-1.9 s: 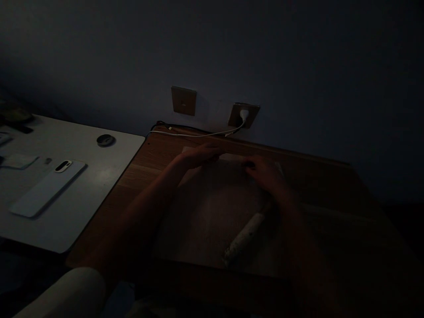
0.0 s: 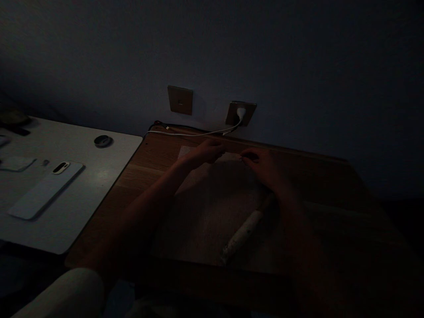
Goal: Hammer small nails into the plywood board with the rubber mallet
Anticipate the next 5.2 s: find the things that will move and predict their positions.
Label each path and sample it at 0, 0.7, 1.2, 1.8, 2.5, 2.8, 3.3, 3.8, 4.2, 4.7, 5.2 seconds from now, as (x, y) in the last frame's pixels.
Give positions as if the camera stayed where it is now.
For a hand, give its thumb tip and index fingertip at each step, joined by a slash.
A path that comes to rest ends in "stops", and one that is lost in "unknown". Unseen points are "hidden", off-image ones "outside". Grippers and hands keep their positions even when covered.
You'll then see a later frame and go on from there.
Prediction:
bunch of small nails: hidden hidden (231, 160) hidden hidden hidden hidden (227, 196) (226, 194) hidden hidden
left hand: (226, 148)/(221, 154) (230, 151)/(229, 158) (234, 149)/(243, 151) (231, 192)/(234, 196) (232, 188)/(233, 192) (232, 190)/(233, 192) (232, 189)/(233, 194) (232, 188)/(235, 193) (237, 179)/(241, 183) (221, 206)/(232, 195) (219, 221)/(231, 197)
right hand: (242, 158)/(237, 156) (243, 159)/(236, 156) (241, 155)/(235, 150) (248, 148)/(242, 147) (243, 152)/(238, 149) (241, 154)/(235, 150) (241, 156)/(235, 151) (240, 156)/(235, 151) (248, 152)/(243, 148) (264, 147)/(259, 142) (261, 148)/(255, 144)

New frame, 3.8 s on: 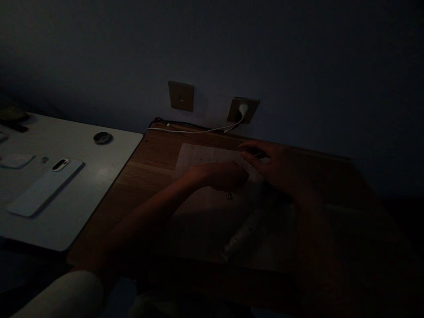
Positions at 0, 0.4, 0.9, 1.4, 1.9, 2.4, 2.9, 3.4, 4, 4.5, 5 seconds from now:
plywood board: (223, 203) (223, 203) (223, 203) (223, 203) (223, 203) (223, 203) (228, 206) (214, 203) (162, 197) (198, 203) (251, 219)
bunch of small nails: (229, 194) (229, 192) hidden hidden hidden (250, 210) stops
left hand: (234, 186)/(236, 191) (240, 177)/(243, 181) (222, 204)/(234, 193) (221, 219)/(232, 195) (229, 222)/(236, 198) (214, 214)/(219, 191) (167, 217)/(170, 200) (153, 209)/(155, 202) (94, 191)/(95, 193) (136, 208)/(136, 201) (182, 224)/(191, 214)
right hand: (243, 154)/(237, 148) (251, 150)/(245, 145) (268, 144)/(262, 139) (264, 145)/(259, 141) (258, 148)/(253, 142) (284, 146)/(274, 135) (303, 219)/(305, 211) (275, 222)/(284, 215) (221, 226)/(227, 212) (263, 225)/(264, 221) (323, 255)/(318, 245)

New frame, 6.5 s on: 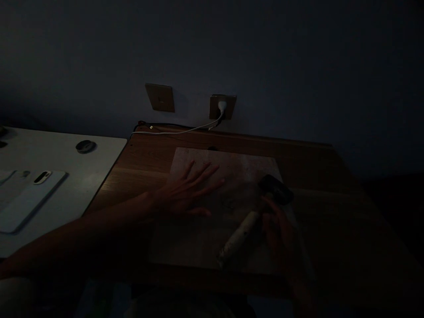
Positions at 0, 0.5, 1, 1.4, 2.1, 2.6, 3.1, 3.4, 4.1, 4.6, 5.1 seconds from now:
rubber mallet with white handle: (253, 218) (252, 216) (261, 225) (292, 230) (298, 227) (296, 224) (306, 199) (322, 204) (309, 202) (299, 204) (304, 206)
left hand: (210, 216)/(225, 185) (229, 255)/(231, 233) (229, 248)/(233, 232) (241, 211)/(239, 207) (254, 176)/(259, 174) (251, 166)/(258, 166) (254, 169)/(259, 169) (254, 169)/(260, 169) (253, 170)/(262, 156) (251, 170)/(262, 155) (225, 202)/(228, 197)
right hand: (263, 211)/(259, 199) (252, 217)/(246, 205) (261, 214)/(253, 211) (276, 216)/(263, 214) (272, 212)/(294, 197) (271, 208)/(281, 195) (277, 183)/(281, 171) (282, 190)/(281, 192) (277, 190)/(274, 178) stops

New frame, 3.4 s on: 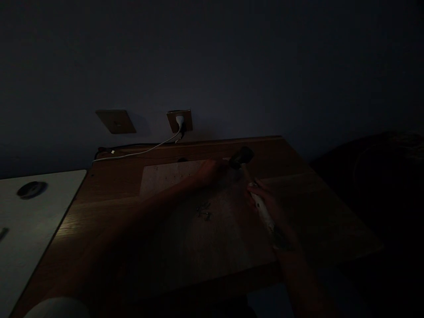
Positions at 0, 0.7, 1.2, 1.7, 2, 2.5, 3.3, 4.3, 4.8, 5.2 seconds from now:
rubber mallet with white handle: (256, 195) (250, 196) (249, 197) (249, 198) (250, 198) (249, 192) (268, 223) (245, 208) (244, 208) (236, 205)
left hand: (224, 171)/(229, 169) (224, 172)/(229, 158) (222, 172)/(228, 157) (202, 211)/(204, 204) (203, 208)/(201, 205) (210, 174)/(211, 174) (165, 241)/(164, 241) (210, 173)/(213, 173) (211, 173)/(217, 172) (210, 174)/(218, 165)
right hand: (245, 186)/(247, 188) (241, 187)/(240, 176) (238, 189)/(239, 176) (239, 188)/(239, 176) (240, 188)/(239, 175) (239, 179)/(236, 175) (263, 217)/(257, 202) (236, 196)/(234, 193) (237, 198)/(235, 191) (230, 196)/(231, 186)

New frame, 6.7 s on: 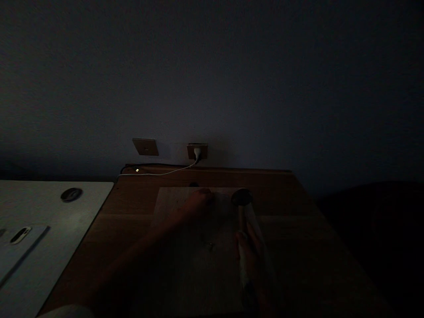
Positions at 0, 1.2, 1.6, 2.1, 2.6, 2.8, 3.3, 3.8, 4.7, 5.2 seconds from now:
rubber mallet with white handle: (243, 243) (229, 241) (233, 242) (233, 242) (235, 243) (234, 242) (227, 241) (219, 237) (229, 251) (234, 258)
left hand: (211, 202)/(214, 203) (212, 205)/(218, 192) (206, 226)/(211, 224) (204, 244)/(206, 244) (204, 200)/(210, 199) (202, 201)/(208, 200) (203, 201)/(209, 199) (203, 202)/(208, 193) (202, 232)/(204, 236) (194, 201)/(199, 199)
right hand: (238, 230)/(241, 219) (223, 232)/(228, 218) (226, 231)/(231, 220) (225, 230)/(231, 221) (227, 233)/(234, 220) (228, 232)/(234, 220) (221, 233)/(227, 218) (209, 227)/(215, 213) unknown

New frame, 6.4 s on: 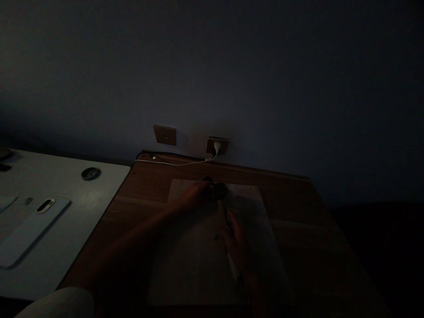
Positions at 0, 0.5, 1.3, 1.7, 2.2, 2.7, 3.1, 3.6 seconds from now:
rubber mallet with white handle: (227, 232) (248, 245) (244, 247) (244, 248) (245, 249) (242, 247) (240, 245) (220, 229)
left hand: (207, 195)/(215, 185) (214, 246)/(218, 243) (211, 259)/(211, 252) (210, 256)/(209, 250) (206, 211)/(209, 212) (198, 194)/(204, 193) (201, 195)/(205, 195) (202, 196)/(207, 190)
right hand: (221, 224)/(222, 207) (241, 228)/(245, 218) (235, 231)/(239, 219) (236, 233)/(240, 222) (237, 233)/(241, 222) (234, 232)/(239, 221) (231, 234)/(235, 219) (213, 223)/(216, 208)

